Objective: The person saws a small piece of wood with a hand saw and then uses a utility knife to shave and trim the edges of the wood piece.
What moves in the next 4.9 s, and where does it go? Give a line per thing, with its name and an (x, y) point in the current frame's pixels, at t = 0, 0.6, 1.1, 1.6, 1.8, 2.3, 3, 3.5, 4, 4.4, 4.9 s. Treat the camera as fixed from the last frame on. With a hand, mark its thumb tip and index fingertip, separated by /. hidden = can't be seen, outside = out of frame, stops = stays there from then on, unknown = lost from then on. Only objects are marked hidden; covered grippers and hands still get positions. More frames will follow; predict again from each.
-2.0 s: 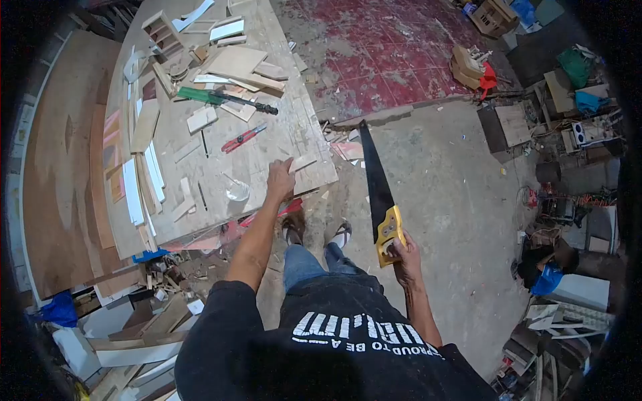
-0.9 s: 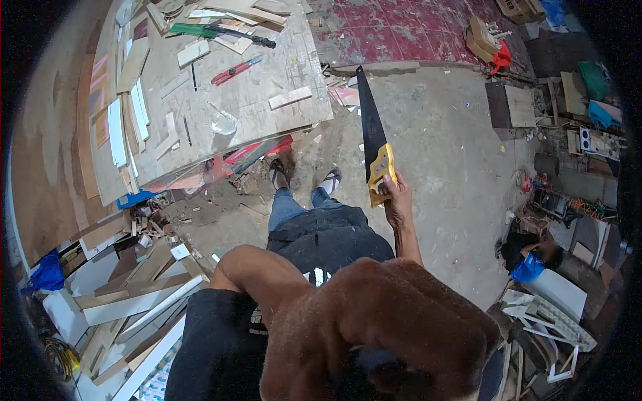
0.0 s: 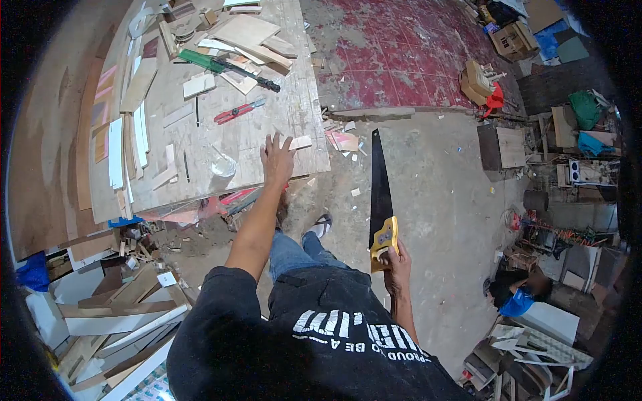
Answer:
hand saw with yellow handle: (381, 204) (334, 172) (309, 154) (318, 181) (312, 171) (309, 164) (317, 174) (307, 160) (306, 169) (320, 169) (315, 175)
small pale wood strip: (293, 145) (273, 149) (271, 147) (291, 140) (292, 138) (288, 136) (290, 135) (293, 138) (301, 142) (306, 146) (308, 150)
left hand: (293, 153)/(289, 138) (279, 157)/(275, 147) (276, 148)/(276, 140) (288, 151)/(291, 137) (288, 150)/(292, 135) (290, 143)/(292, 134) (287, 141)/(290, 133) (296, 144)/(294, 132) (301, 146)/(297, 136) (307, 149)/(301, 142) (304, 150)/(301, 142)
right hand: (389, 245)/(389, 235) (340, 214)/(351, 197) (316, 201)/(326, 189) (315, 226)/(324, 219) (312, 217)/(320, 211) (314, 207)/(320, 201) (320, 219)/(326, 213) (310, 205)/(317, 198) (305, 208)/(313, 200) (324, 212)/(329, 204) (319, 214)/(324, 206)

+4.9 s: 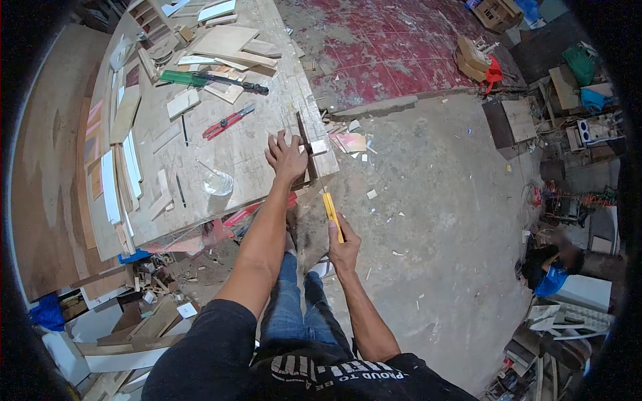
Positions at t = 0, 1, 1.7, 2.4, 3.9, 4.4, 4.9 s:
hand saw with yellow handle: (321, 177) (325, 192) (321, 181) (318, 175) (344, 209) (322, 176) (324, 186)
right hand: (333, 222)/(337, 212) (340, 239)/(345, 228) (335, 224)/(339, 213) (334, 219)/(339, 209) (358, 262)/(362, 251) (336, 219)/(340, 208) (336, 228)/(340, 217)

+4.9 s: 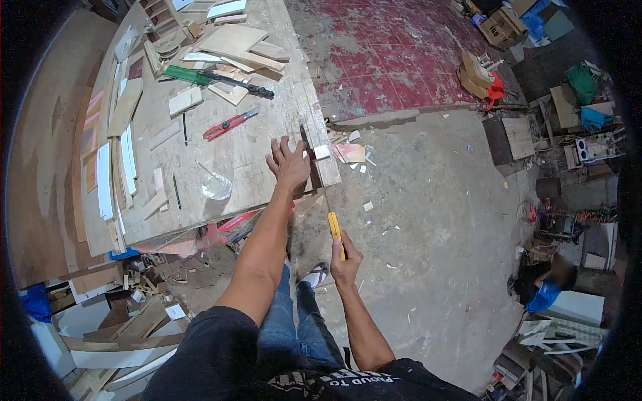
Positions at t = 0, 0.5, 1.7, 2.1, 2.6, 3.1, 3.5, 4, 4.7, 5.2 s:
hand saw with yellow handle: (326, 196) (328, 202) (344, 184) (345, 193) (341, 156) (351, 197) (349, 198) (347, 193) (340, 148) (341, 151)
small pale wood strip: (310, 154) (311, 154) (327, 145) stops
left hand: (307, 158)/(302, 146) (308, 158)/(303, 144) (325, 147)/(321, 135) stops
right hand: (336, 240)/(341, 229) (338, 242)/(343, 230) (353, 226)/(358, 215) (354, 228)/(359, 216) (349, 197)/(354, 186) (362, 251)/(369, 232) (356, 252)/(367, 232) (356, 240)/(361, 225) (352, 185)/(356, 173) (352, 190)/(356, 176)

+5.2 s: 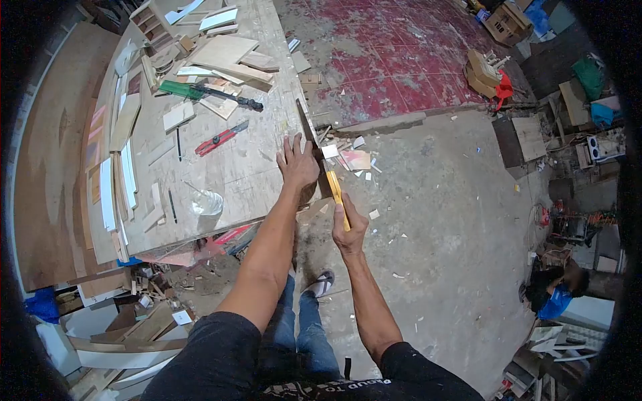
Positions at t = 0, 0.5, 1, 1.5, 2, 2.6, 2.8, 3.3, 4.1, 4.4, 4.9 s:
hand saw with yellow handle: (327, 165) (355, 243) (333, 179) (330, 192) (331, 181) (332, 188) (332, 187) (332, 196) (333, 198) (334, 197) (332, 185)
right hand: (339, 207)/(344, 191) (372, 298)/(380, 284) (345, 223)/(351, 208) (340, 237)/(346, 221) (342, 224)/(348, 207) (344, 235)/(350, 218) (343, 230)/(349, 214) (342, 244)/(349, 228) (341, 246)/(344, 229) (345, 244)/(348, 227) (340, 231)/(345, 213)

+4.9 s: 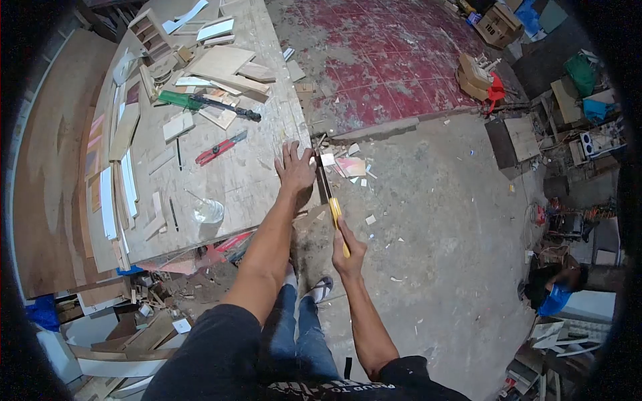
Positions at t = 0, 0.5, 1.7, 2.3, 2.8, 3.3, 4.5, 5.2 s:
hand saw with yellow handle: (329, 191) (373, 269) (325, 193) (330, 193) (330, 194) (328, 191) (331, 198) (329, 191)
right hand: (338, 235)/(342, 218) (380, 327)/(392, 311) (334, 238)/(341, 220) (341, 237)/(347, 221) (345, 241)/(350, 224) (344, 239)/(349, 223) (347, 243)/(352, 227) (344, 235)/(349, 221)

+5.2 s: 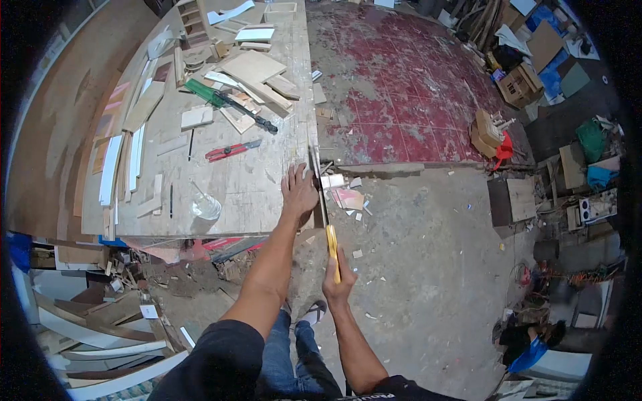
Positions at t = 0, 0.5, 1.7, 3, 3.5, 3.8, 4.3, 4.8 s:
right hand: (332, 260)/(340, 248) (328, 268)/(335, 255) (330, 259)/(337, 244) (330, 259)/(336, 242) (329, 261)/(335, 245) (331, 253)/(335, 237) (330, 269)/(336, 255) (329, 250)/(335, 236)

